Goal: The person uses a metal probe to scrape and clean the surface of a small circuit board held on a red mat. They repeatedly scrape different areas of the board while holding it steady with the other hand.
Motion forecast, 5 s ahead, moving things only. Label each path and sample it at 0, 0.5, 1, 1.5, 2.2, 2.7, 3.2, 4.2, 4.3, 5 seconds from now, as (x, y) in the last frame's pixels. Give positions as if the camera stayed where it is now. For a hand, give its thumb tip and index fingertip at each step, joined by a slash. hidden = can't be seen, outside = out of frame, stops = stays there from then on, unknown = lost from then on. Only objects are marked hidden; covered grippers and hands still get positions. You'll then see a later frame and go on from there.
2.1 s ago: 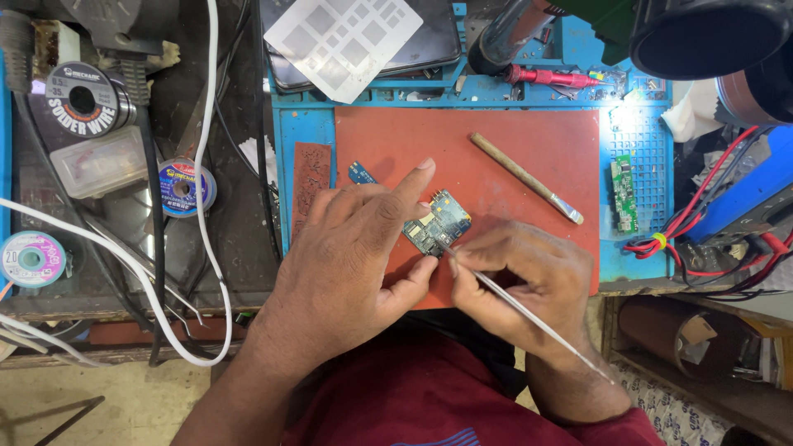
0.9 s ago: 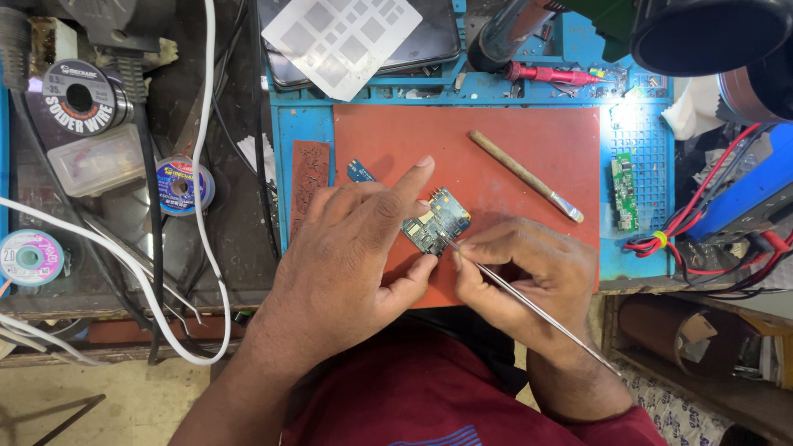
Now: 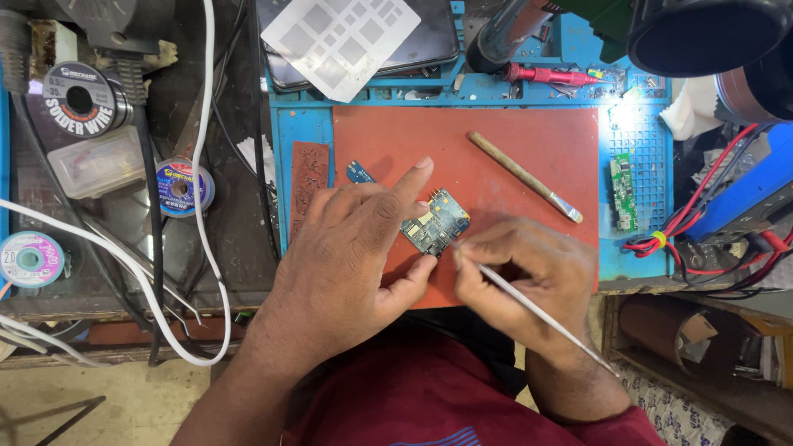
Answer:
metal tweezers (probe): (532, 306) (527, 310) (532, 309) (536, 315) (542, 318) (571, 273) (589, 255) (540, 285) stops
blue L-shaped circuit board: (435, 222) (435, 221) (435, 222) (437, 221) (432, 222) (429, 222) (453, 240) (428, 232) stops
left hand: (431, 264)/(423, 160) (430, 265)/(423, 160) (429, 264)/(422, 160) (422, 265)/(429, 202) (412, 253)/(407, 256) (439, 331)/(423, 292) (426, 260)/(469, 180) (405, 258)/(411, 153) (406, 258)/(410, 152) (413, 257)/(401, 146)
right hand: (459, 260)/(471, 252) (458, 261)/(472, 252) (459, 261)/(473, 254) (467, 289)/(488, 272) (476, 294)/(499, 279) (513, 253)/(539, 245) (529, 245)/(541, 230) (463, 256)/(473, 244) stops

